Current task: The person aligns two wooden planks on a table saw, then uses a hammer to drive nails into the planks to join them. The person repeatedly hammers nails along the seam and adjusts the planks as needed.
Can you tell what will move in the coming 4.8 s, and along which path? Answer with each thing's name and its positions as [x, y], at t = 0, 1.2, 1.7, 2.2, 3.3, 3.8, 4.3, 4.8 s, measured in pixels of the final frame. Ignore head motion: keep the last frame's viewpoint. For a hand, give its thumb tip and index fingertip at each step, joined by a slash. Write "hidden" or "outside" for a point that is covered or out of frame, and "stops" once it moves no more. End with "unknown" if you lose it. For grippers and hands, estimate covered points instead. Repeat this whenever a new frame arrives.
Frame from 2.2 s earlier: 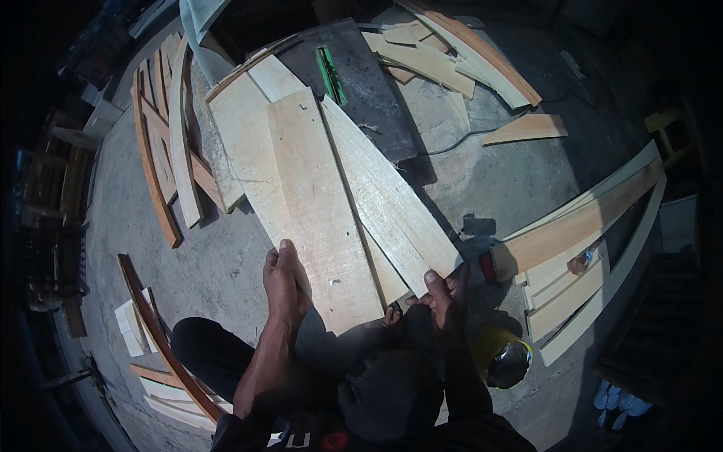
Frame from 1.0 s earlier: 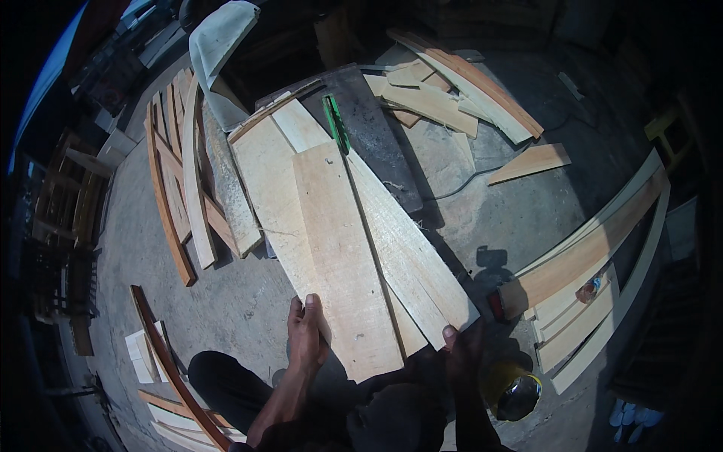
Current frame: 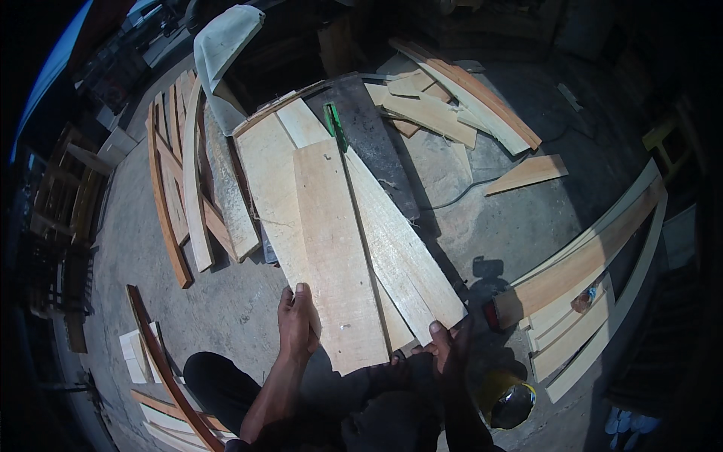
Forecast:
long pale wooden plank: [391, 243] [389, 236] [391, 239] [395, 252] stops
left hand: [302, 286]/[309, 284] [298, 274]/[307, 277] [302, 281]/[309, 283] [305, 293]/[312, 294] [306, 301]/[315, 303] [308, 298]/[316, 301] [309, 303]/[314, 303] [309, 297]/[315, 297]
right hand: [435, 324]/[450, 304] [429, 317]/[451, 292] [435, 320]/[454, 302] [440, 330]/[458, 312] [444, 334]/[463, 315] [446, 333]/[462, 313] [444, 336]/[462, 315] [446, 330]/[461, 312]

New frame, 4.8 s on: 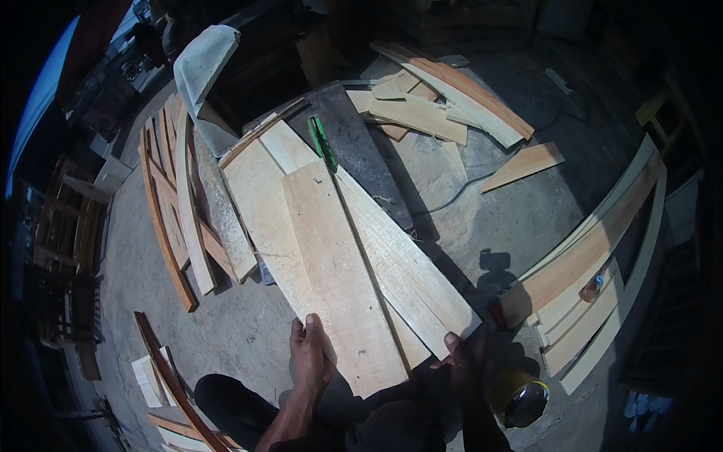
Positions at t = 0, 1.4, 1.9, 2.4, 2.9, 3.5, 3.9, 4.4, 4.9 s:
wooden jig with wide plank nailed on top: [338, 277] [334, 271] [334, 273] [333, 268] [331, 268] [329, 261] [327, 248] [327, 245] [322, 235]
long pale wooden plank: [398, 259] [394, 255] [396, 255] [394, 250] [393, 251] [391, 243] [385, 230] [384, 227] [380, 217]
left hand: [310, 315]/[317, 314] [304, 310]/[311, 308] [307, 314]/[311, 309] [304, 307]/[309, 301] [301, 309]/[306, 303] [300, 298]/[307, 294] [298, 283]/[304, 281] [320, 310]/[320, 310] [317, 296]/[317, 292]
right hand: [451, 337]/[465, 316] [445, 331]/[462, 310] [445, 334]/[461, 313] [444, 325]/[462, 305] [442, 328]/[459, 306] [440, 316]/[459, 296] [434, 305]/[456, 281] [432, 320]/[466, 282] [427, 308]/[461, 270]

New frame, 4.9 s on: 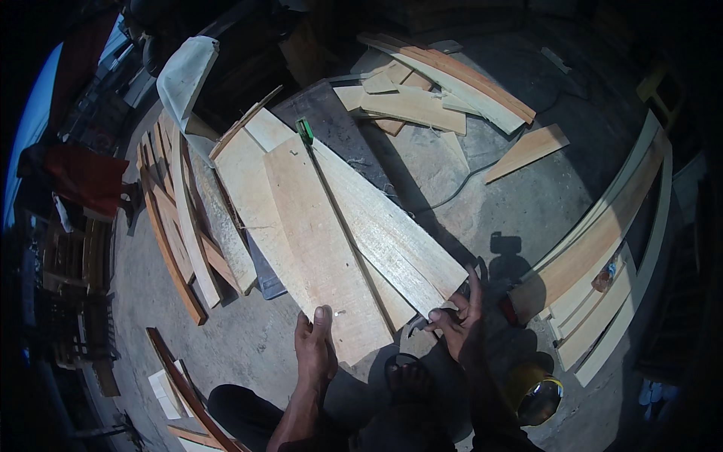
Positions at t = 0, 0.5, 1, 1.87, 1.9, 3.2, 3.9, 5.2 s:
wooden jig with wide plank nailed on top: [320, 243] [317, 239] [323, 237] [316, 241] [316, 240] [313, 234] [313, 232] [310, 225]
long pale wooden plank: [378, 220] [375, 216] [376, 211] [373, 215] [373, 215] [372, 211] [371, 208] [369, 203]
left hand: [318, 307]/[320, 301] [313, 301]/[314, 296] [321, 296]/[326, 293] [317, 301]/[319, 298] [317, 301]/[319, 298] [308, 295]/[312, 289] [308, 291]/[313, 287] [304, 286]/[311, 283]
right hand: [432, 312]/[467, 269] [428, 306]/[464, 264] [436, 301]/[469, 261] [430, 306]/[465, 263] [430, 306]/[465, 264] [422, 300]/[458, 257] [421, 296]/[456, 254] [418, 290]/[454, 249]

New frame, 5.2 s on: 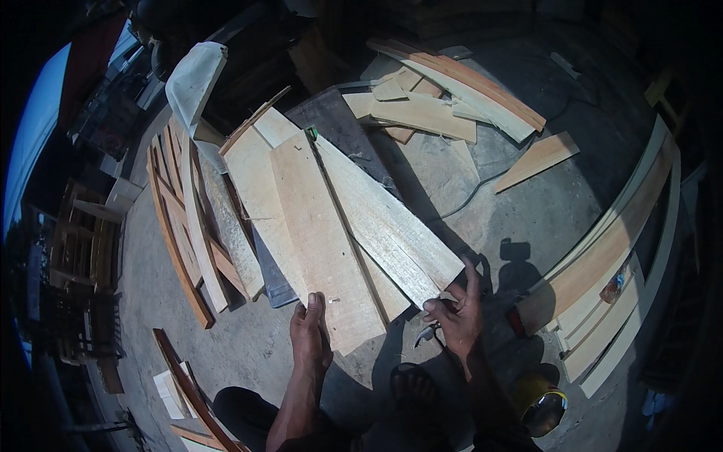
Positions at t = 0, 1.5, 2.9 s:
left hand: [310, 295]/[318, 291] [331, 312]/[342, 309] [322, 304]/[340, 301]
right hand: [425, 301]/[462, 259] [421, 297]/[460, 255] [385, 389]/[392, 384]

